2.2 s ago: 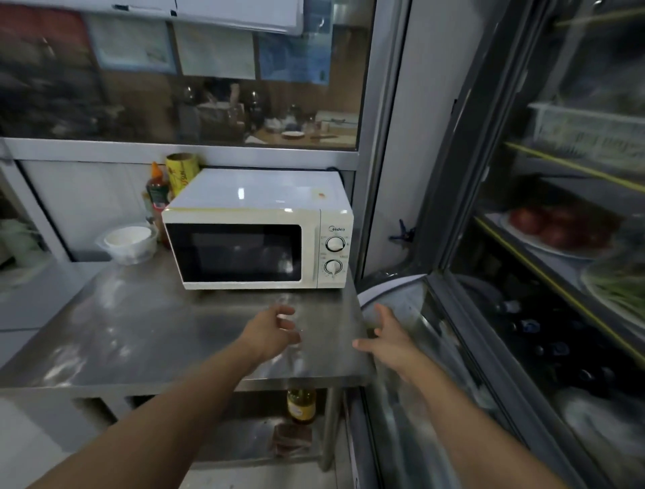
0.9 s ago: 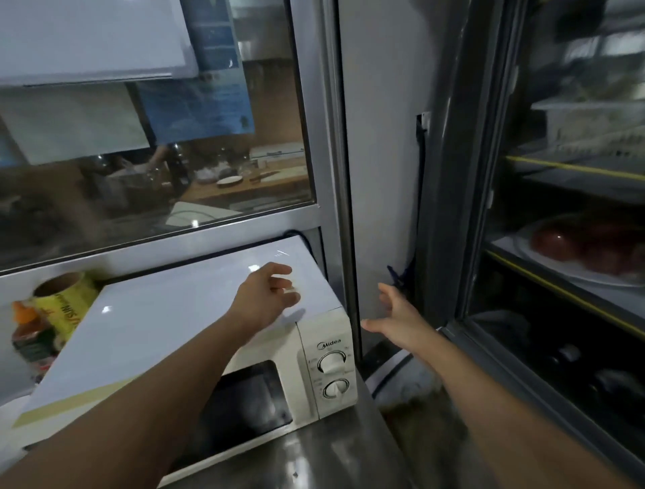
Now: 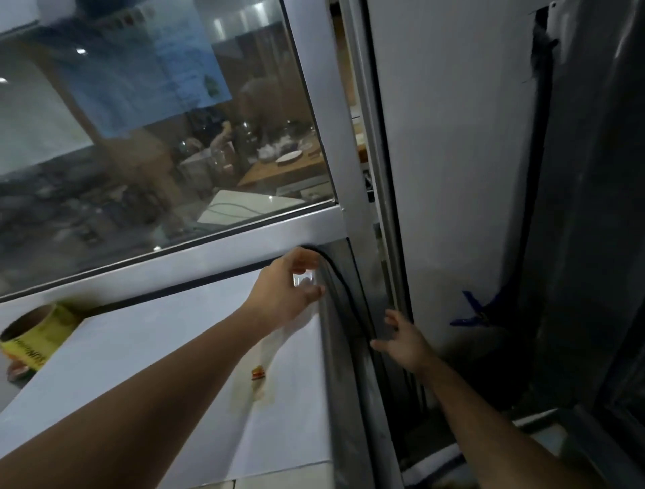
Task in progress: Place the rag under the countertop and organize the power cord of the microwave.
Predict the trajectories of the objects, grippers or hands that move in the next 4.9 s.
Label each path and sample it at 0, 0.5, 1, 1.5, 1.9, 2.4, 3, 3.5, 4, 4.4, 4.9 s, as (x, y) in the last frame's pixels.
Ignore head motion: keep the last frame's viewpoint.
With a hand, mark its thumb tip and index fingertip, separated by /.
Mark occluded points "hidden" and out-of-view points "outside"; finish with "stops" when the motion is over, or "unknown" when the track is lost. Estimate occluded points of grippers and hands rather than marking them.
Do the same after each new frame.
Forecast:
black microwave power cord: (343, 282) (340, 277) (360, 284) (394, 260) (415, 223) (413, 206) (427, 118) (559, 9) hidden hidden hidden
left hand: (322, 284)/(321, 256) (311, 278)/(305, 255) (317, 280)/(312, 250) (357, 278)/(350, 237) (403, 241)/(403, 210) (376, 204)/(375, 210) (368, 142)/(371, 138) (401, 27)/(406, 50) outside/(332, 20) (330, 19)/(346, 33) (457, 161)/(435, 105)
right hand: (369, 344)/(385, 313) (352, 341)/(362, 317) (387, 349)/(395, 341) (443, 300)/(439, 280) (432, 258)/(430, 239) (415, 269)/(416, 220) (493, 198)/(501, 217) (555, 244)/(548, 193) outside unknown

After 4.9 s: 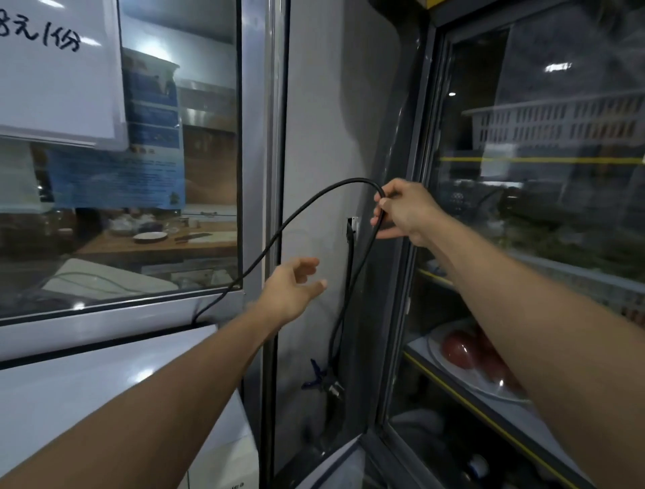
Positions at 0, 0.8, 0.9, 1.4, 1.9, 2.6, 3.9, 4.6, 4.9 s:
black microwave power cord: (348, 181) (324, 186) (323, 187) (333, 205) (322, 245) (279, 281) (250, 300) (240, 298) (243, 298)
left hand: (326, 279)/(318, 259) (259, 263)/(253, 256) (258, 262)/(246, 246) (263, 267)/(267, 264) (264, 274)/(268, 272) (242, 294)/(244, 293) (221, 300)/(221, 298) (207, 307)/(206, 297) (208, 307)/(206, 297)
right hand: (382, 201)/(375, 200) (374, 205)/(366, 197) (372, 211)/(366, 202) (379, 235)/(374, 226) (349, 248)/(364, 208) (311, 274)/(306, 281) (258, 308)/(261, 313) (247, 309)/(251, 315) (253, 307)/(257, 312)

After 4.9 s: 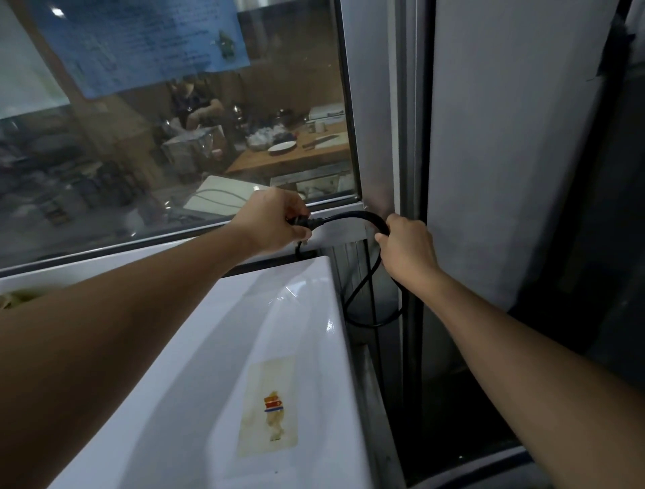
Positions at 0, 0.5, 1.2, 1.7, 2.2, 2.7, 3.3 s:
black microwave power cord: (363, 215) (349, 215) (346, 240) (343, 245) (338, 251) stops
left hand: (309, 233)/(306, 216) (304, 225)/(304, 207) (309, 242)/(310, 223) (298, 242)/(297, 223) (285, 254)/(288, 240) (283, 255)/(283, 244) (269, 253)/(275, 248)
right hand: (381, 228)/(387, 237) (360, 235)/(360, 240) (351, 270)/(346, 275) (357, 293)/(351, 292) (363, 301)/(358, 308) (368, 307)/(357, 304) (371, 290)/(372, 278)

